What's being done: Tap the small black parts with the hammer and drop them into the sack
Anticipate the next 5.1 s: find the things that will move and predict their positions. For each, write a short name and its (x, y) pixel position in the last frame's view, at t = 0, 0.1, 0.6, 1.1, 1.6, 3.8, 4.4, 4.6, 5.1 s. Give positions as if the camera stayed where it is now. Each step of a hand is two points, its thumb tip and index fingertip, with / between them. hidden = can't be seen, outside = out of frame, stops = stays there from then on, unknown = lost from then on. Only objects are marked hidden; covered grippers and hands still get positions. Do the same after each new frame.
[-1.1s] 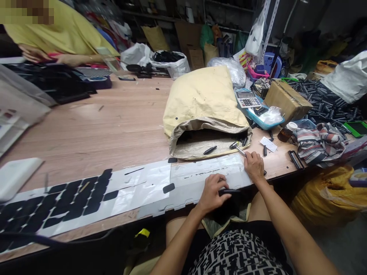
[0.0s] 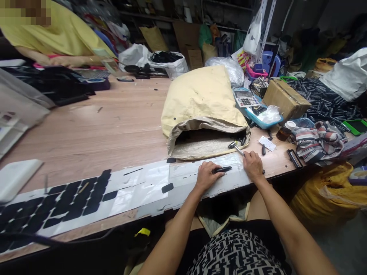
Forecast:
small metal hammer: (240, 151) (239, 151) (229, 177) (235, 175) (239, 151) stops
bunch of small black parts: hidden hidden hidden hidden hidden (204, 147) (216, 145) stops
small black oblong part: hidden hidden hidden hidden hidden hidden (214, 153) (214, 155) (222, 173)
left hand: (223, 173)/(222, 169) (223, 172)/(221, 169) (223, 172)/(219, 171) (223, 171)/(220, 170) (223, 174)/(221, 172) (199, 133)/(198, 135) (206, 145)/(207, 144) (215, 157)/(214, 155) (221, 175)/(220, 171)
right hand: (245, 158)/(244, 153) (246, 159)/(244, 154) (238, 184)/(233, 179) (242, 182)/(239, 177) (245, 158)/(244, 154) stops

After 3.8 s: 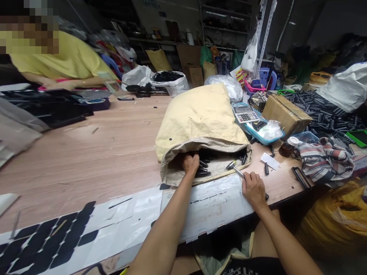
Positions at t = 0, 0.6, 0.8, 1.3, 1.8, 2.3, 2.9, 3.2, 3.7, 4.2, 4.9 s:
small metal hammer: (238, 172) (238, 172) (238, 172) (239, 171) (239, 189) (231, 208) (246, 182) stops
bunch of small black parts: (202, 167) (214, 165) stops
small black oblong part: hidden (212, 175) (212, 176) (222, 198) (223, 196) (223, 195) (221, 197) (221, 196) (221, 233) hidden hidden
small black oblong part: hidden hidden hidden hidden hidden hidden hidden hidden hidden (214, 172) (222, 196)
left hand: (197, 152)/(195, 154) (204, 167)/(205, 165) (214, 179)/(213, 177) (221, 201)/(219, 196) (220, 200)/(220, 195) (220, 200)/(220, 197) (220, 201)/(219, 199) (219, 198)/(219, 200) (226, 234)/(225, 228) (214, 175)/(215, 172) (220, 200)/(221, 196)
right hand: (245, 180)/(244, 175) (245, 180)/(245, 176) (245, 180)/(245, 176) (245, 179)/(245, 175) (246, 200)/(242, 191) (241, 219)/(236, 209) (253, 192)/(251, 185) (252, 190)/(251, 182) stops

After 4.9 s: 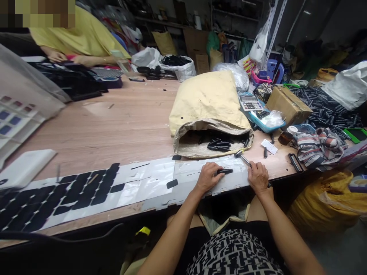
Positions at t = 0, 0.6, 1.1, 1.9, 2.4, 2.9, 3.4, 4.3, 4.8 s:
small metal hammer: (245, 160) (233, 179) (234, 178) (238, 175) (244, 161) (243, 161) (243, 162) (245, 161) (233, 179)
small black oblong part: (225, 171) (225, 169) (224, 170) (224, 169) (224, 170) (228, 193) hidden hidden hidden
small black oblong part: hidden hidden hidden hidden hidden hidden (223, 150) (225, 171) (225, 170)
left hand: (223, 174)/(223, 171) (222, 173)/(223, 169) (222, 172)/(224, 169) (222, 172)/(223, 169) (223, 173)/(223, 170) (227, 195)/(228, 192) (222, 153)/(224, 149) (224, 173)/(223, 170) (224, 173)/(223, 170)
right hand: (251, 168)/(251, 162) (240, 187)/(236, 180) (241, 186)/(237, 179) (244, 182)/(240, 175) (250, 169)/(248, 164) (250, 169)/(248, 163) (249, 169)/(248, 164) (251, 170)/(248, 164) (242, 186)/(237, 179)

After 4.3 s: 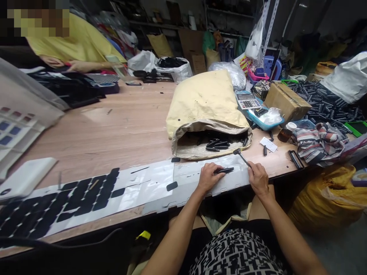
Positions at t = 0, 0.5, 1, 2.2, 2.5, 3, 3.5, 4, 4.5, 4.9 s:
small metal hammer: (244, 160) (232, 178) (237, 177) (246, 157) (245, 157) (245, 158) (245, 157) (233, 175) (234, 176) (244, 161)
small black oblong part: hidden hidden hidden hidden (213, 149) (213, 152) (224, 170) stops
left hand: (223, 173)/(222, 169) (223, 172)/(222, 170) (223, 172)/(223, 169) (227, 193)/(226, 193) (212, 156)/(213, 152) (213, 155)/(213, 153) (222, 172)/(223, 168) stops
right hand: (250, 168)/(247, 162) (241, 185)/(236, 178) (244, 184)/(239, 179) (252, 165)/(251, 159) (251, 165)/(251, 160) (251, 165)/(251, 160) (252, 165)/(250, 159) (241, 182)/(236, 175) (242, 183)/(237, 176) (251, 169)/(248, 164)

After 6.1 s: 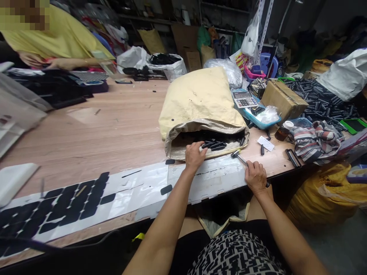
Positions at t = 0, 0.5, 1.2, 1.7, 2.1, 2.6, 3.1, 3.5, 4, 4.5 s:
small metal hammer: (242, 160) (242, 160) (242, 160) (228, 179) (231, 177) (243, 159) stops
small black oblong part: (206, 146) (209, 154) (220, 171) (221, 169) (221, 170) (221, 170) (220, 169) (224, 197) hidden hidden
left hand: (206, 149)/(206, 144) (212, 157)/(211, 154) (219, 174)/(219, 170) (219, 173)/(219, 171) (219, 173)/(219, 170) (219, 172)/(219, 169) (215, 167)/(215, 174) (224, 198)/(222, 196) (203, 149)/(202, 146) (209, 155)/(208, 153)
right hand: (248, 168)/(248, 162) (248, 168)/(248, 162) (249, 168)/(247, 161) (235, 187)/(230, 180) (238, 186)/(233, 178) (249, 168)/(248, 162) stops

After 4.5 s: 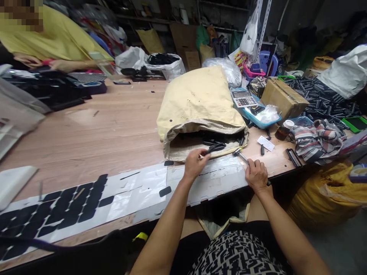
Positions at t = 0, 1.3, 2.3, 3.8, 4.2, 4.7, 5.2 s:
small metal hammer: (244, 158) (227, 179) (241, 160) (241, 161) (241, 160) (241, 160) (228, 177)
small black oblong part: (208, 151) (220, 169) (221, 170) hidden hidden hidden hidden
small black oblong part: hidden hidden hidden (218, 148) (216, 165) (218, 169) (217, 169)
left hand: (209, 155)/(208, 153) (217, 173)/(219, 172) (218, 173)/(219, 169) (219, 150)/(219, 147) (217, 166)/(217, 163) (218, 172)/(217, 168) (218, 172)/(217, 169)
right hand: (249, 167)/(249, 160) (236, 186)/(230, 179) (249, 167)/(247, 162) (247, 169)/(247, 162) (247, 169)/(246, 162) (248, 168)/(246, 162) (236, 185)/(231, 178)

